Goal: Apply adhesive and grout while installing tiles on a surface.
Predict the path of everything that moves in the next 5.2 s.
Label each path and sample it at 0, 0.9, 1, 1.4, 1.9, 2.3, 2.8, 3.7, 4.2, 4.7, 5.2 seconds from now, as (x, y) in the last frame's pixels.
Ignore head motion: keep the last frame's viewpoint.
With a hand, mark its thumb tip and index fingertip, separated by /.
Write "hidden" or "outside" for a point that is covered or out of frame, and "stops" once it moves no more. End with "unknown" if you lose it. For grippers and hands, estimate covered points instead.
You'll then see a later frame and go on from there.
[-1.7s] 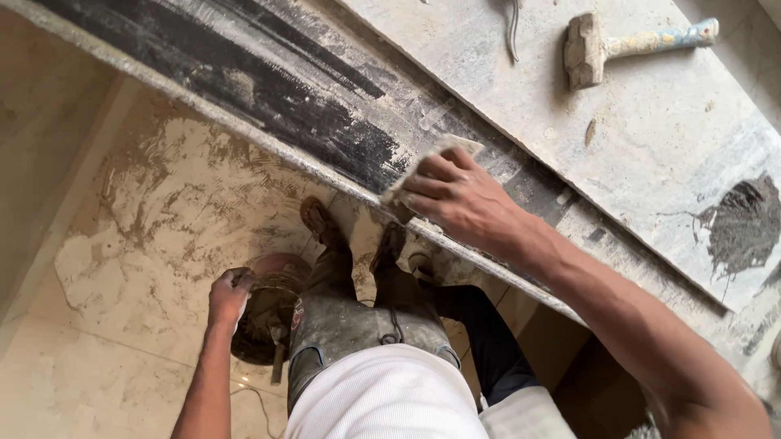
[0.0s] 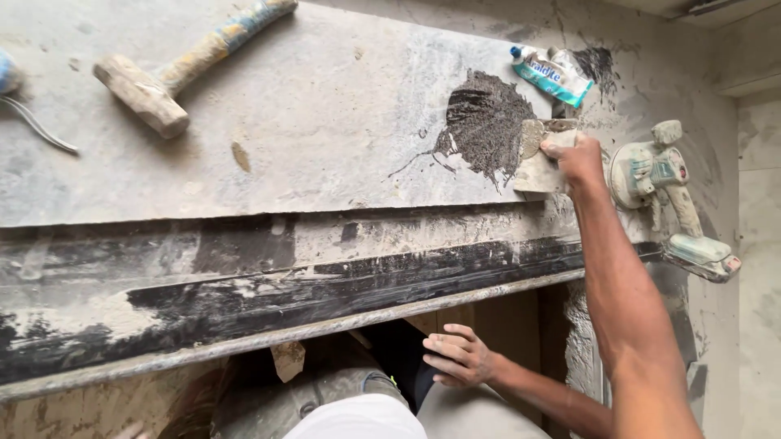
flat metal putty scraper: (544, 156) (517, 124) (511, 120) (485, 113) (537, 105) (524, 89) (484, 91) (368, 259) (210, 346) (188, 347) (183, 349)
right hand: (548, 148)/(553, 144) (514, 113)/(525, 109) (508, 109)/(521, 107) (484, 102)/(503, 94) (539, 94)/(546, 85) (526, 78)/(538, 73) (484, 83)/(494, 74) (390, 264)/(381, 260) (233, 351)/(212, 339) (197, 372)/(169, 355) (212, 363)/(180, 347)

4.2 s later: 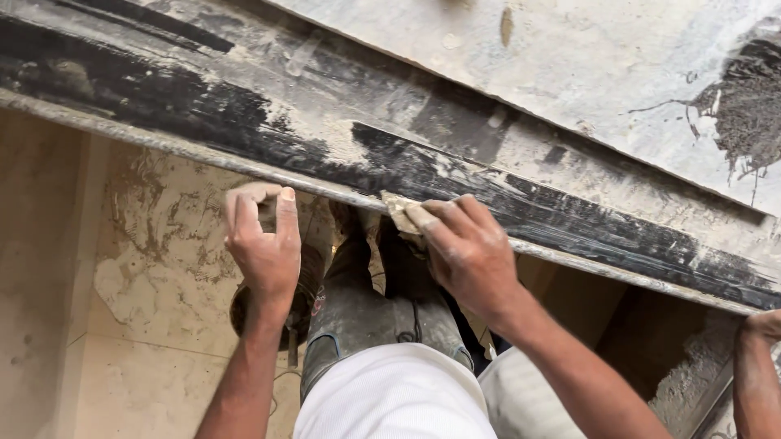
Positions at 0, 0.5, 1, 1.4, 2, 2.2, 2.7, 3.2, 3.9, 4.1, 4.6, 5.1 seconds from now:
flat metal putty scraper: (408, 217) (377, 210) (370, 209) (395, 194) (396, 185) (357, 194) (405, 202) (363, 208) (376, 165) (373, 170) (400, 168) (384, 176)
left hand: (293, 193)/(280, 188) (286, 176)/(280, 192) (287, 176)/(278, 192) (286, 177)/(276, 194) (284, 179)/(274, 198) (288, 180)/(277, 198) (281, 185)/(281, 200) (282, 187)/(283, 198) (278, 182)/(272, 203) (280, 176)/(270, 196) stops
right hand: (424, 232)/(415, 211) (374, 236)/(362, 209) (389, 234)/(369, 206) (409, 214)/(397, 192) (419, 187)/(404, 178) (379, 186)/(358, 181) (425, 199)/(405, 195) (390, 216)/(371, 195) (382, 160)/(377, 153) (377, 166)/(374, 164) (407, 161)/(398, 158) (393, 170)/(385, 169)

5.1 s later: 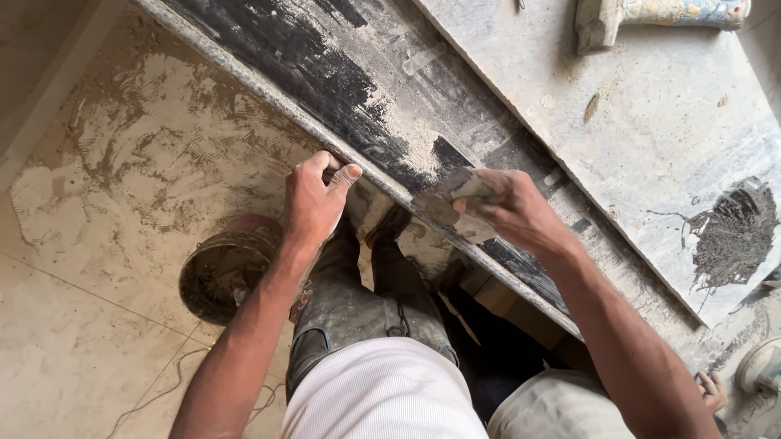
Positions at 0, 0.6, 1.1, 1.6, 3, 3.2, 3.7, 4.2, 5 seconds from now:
flat metal putty scraper: (454, 205) (502, 210) (501, 214) (478, 243) (510, 230) (520, 253) (510, 253) (474, 224) (537, 269)
left hand: (362, 165)/(338, 179) (413, 202)/(419, 198) (417, 199)/(414, 200) (314, 131)/(321, 122) (344, 156)/(322, 171) (340, 157)/(318, 170) (341, 160)/(319, 178) stops
right hand: (466, 204)/(457, 199) (500, 202)/(503, 207) (500, 209)/(503, 210) (487, 258)/(487, 241) (509, 221)/(508, 219) (516, 235)/(519, 235) (500, 237)/(505, 232) (464, 209)/(468, 211) (551, 291)/(544, 267)

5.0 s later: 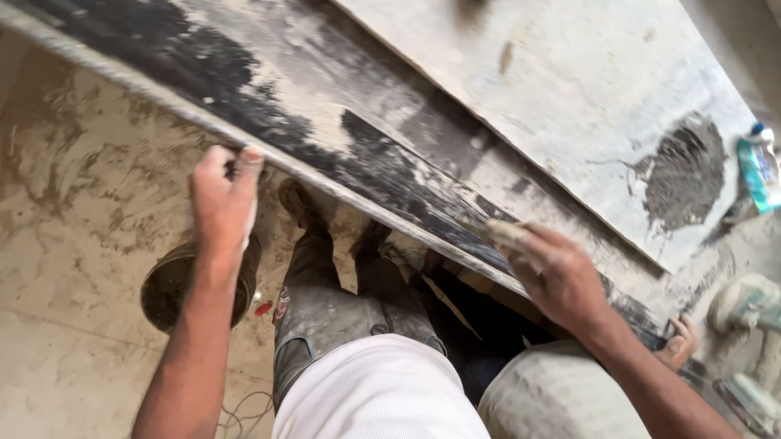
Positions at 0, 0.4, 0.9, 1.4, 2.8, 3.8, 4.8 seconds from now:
flat metal putty scraper: (491, 232) (566, 279) (639, 327) (671, 351) (658, 372) (691, 374) (659, 346)
left hand: (263, 150)/(247, 178) (352, 220)/(356, 228) (476, 297)/(450, 286) (468, 284)/(443, 305) (470, 282)/(441, 303) stops
right hand: (507, 251)/(497, 228) (579, 302)/(577, 285) (661, 346)/(656, 332) (690, 366)/(687, 356) (665, 400)/(663, 382) (708, 392)/(702, 377) (669, 350)/(674, 346)

